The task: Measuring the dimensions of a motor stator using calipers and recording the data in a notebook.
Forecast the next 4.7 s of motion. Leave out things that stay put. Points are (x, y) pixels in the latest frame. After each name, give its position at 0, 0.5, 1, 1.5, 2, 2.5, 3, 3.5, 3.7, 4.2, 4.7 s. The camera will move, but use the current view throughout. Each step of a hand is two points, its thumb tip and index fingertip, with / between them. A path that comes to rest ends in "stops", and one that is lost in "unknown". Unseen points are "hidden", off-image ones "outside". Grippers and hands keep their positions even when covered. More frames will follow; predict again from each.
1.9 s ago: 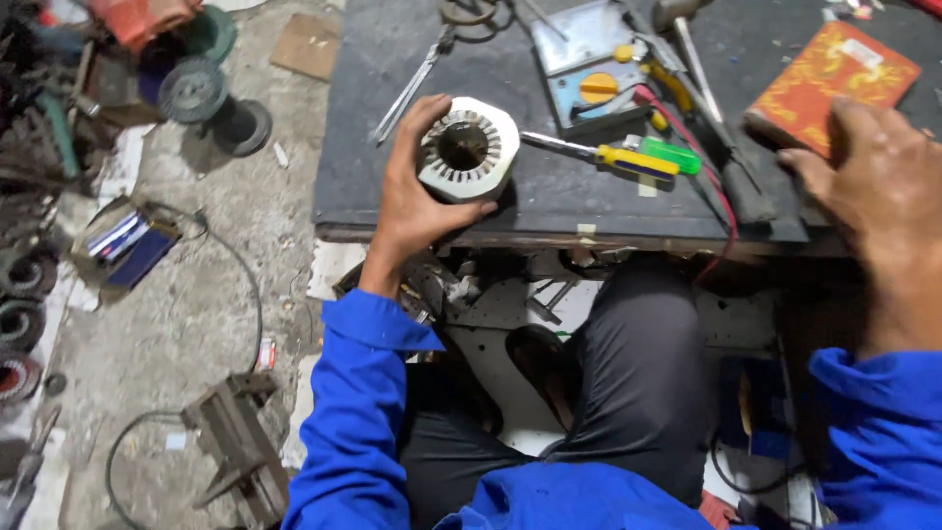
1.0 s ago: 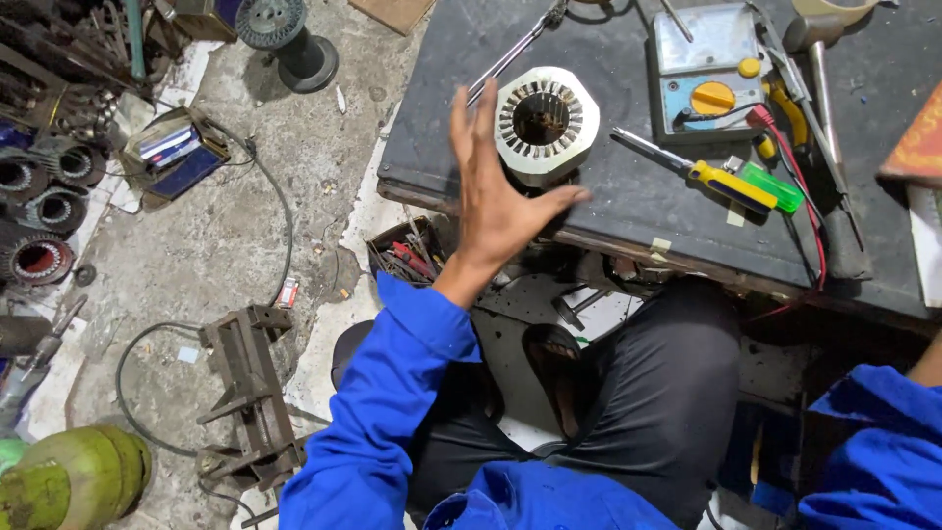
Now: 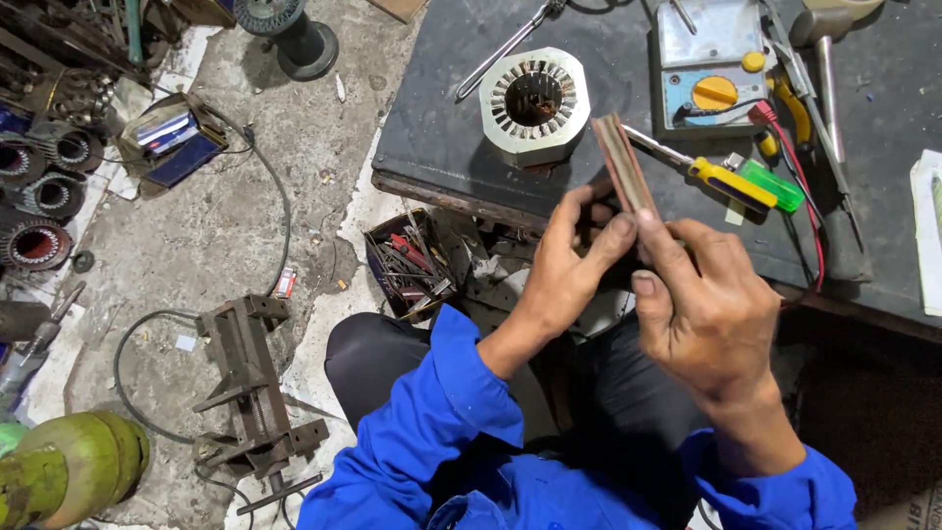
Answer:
orange patterned notebook: (626, 174) (644, 201) (674, 211) (710, 207) (674, 215) (643, 215) (641, 215) (653, 207) (658, 209) stops
left hand: (624, 227)/(613, 186) (592, 216)/(586, 182) (592, 226)/(595, 199) (683, 346)/(636, 214) (613, 253)/(626, 227) (677, 281)/(613, 148) (643, 253)/(633, 146) (564, 206)/(607, 176) (554, 202)/(598, 183) (569, 209)/(608, 185) (583, 229)/(593, 190)
right hand: (644, 270)/(649, 209) (678, 251)/(697, 199) (751, 284)/(768, 228) (749, 272)/(772, 225) (715, 250)/(735, 201) (641, 295)/(668, 243) (623, 302)/(658, 239) (738, 265)/(784, 215) (746, 263)/(798, 211) (657, 262)/(743, 236) (663, 253)/(800, 231)

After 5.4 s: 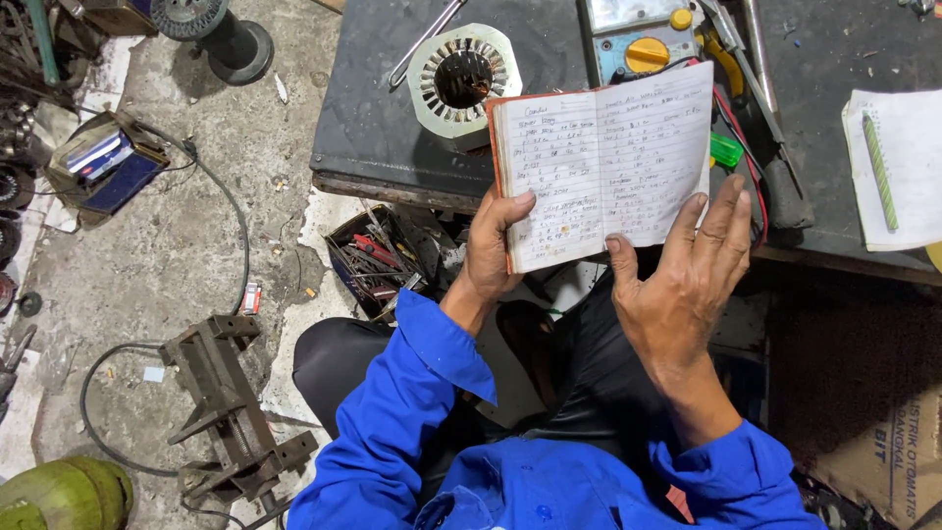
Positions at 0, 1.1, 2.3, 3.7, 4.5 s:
left hand: (526, 198)/(543, 161) (519, 189)/(545, 158) (524, 179)/(536, 152) stops
right hand: (610, 236)/(702, 192) (605, 238)/(672, 190) (562, 276)/(577, 245) (540, 263)/(552, 236) (544, 262)/(552, 235)

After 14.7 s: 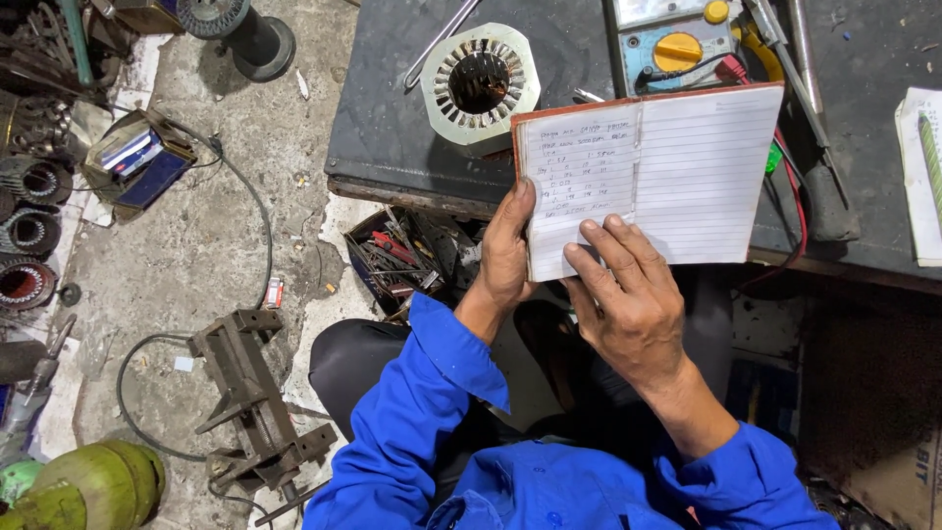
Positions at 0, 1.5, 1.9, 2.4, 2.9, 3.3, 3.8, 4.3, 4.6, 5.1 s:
orange patterned notebook: (640, 180) (640, 179) (639, 180) (639, 179) (640, 179) (641, 180) (638, 180) (638, 182) (639, 181) (663, 173)
left hand: (532, 179)/(558, 162) (530, 182)/(559, 165) (531, 178)/(558, 162) (533, 178)/(561, 161) (532, 179)/(560, 162) (531, 181)/(559, 164) (530, 181)/(556, 161) (530, 181)/(557, 160) (531, 183)/(557, 159) (563, 190)/(580, 146)
right hand: (566, 273)/(569, 247) (565, 269)/(568, 247) (565, 269)/(568, 246) (566, 270)/(567, 248) (566, 270)/(569, 247) (565, 269)/(568, 247) (564, 269)/(567, 247) (563, 270)/(568, 247) (564, 269)/(568, 246) (634, 247)/(620, 216)

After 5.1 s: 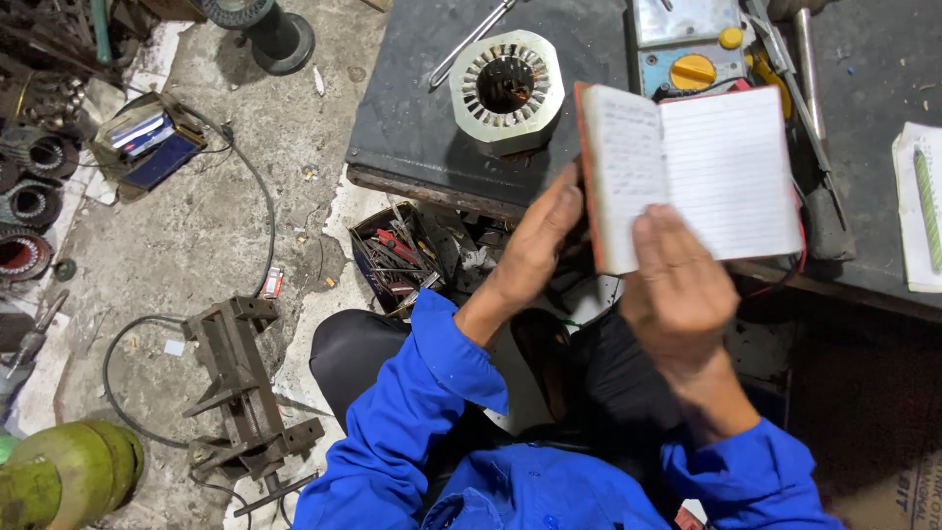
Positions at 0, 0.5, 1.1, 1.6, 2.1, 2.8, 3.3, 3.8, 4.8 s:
orange patterned notebook: (680, 177) (784, 146) (880, 118) (782, 142) hidden hidden hidden hidden hidden
motor stator with copper windings: (505, 91) (505, 91) (509, 91) (483, 232) (423, 321) (433, 367) (445, 385) (410, 351) (412, 325)
left hand: (579, 192)/(596, 153) (561, 153)/(492, 1) (542, 157)/(522, 19) (465, 265)/(444, 153) (432, 365)/(381, 259) (447, 423)/(405, 312) (464, 433)/(429, 348) (433, 404)/(397, 303) (344, 326)/(393, 267)

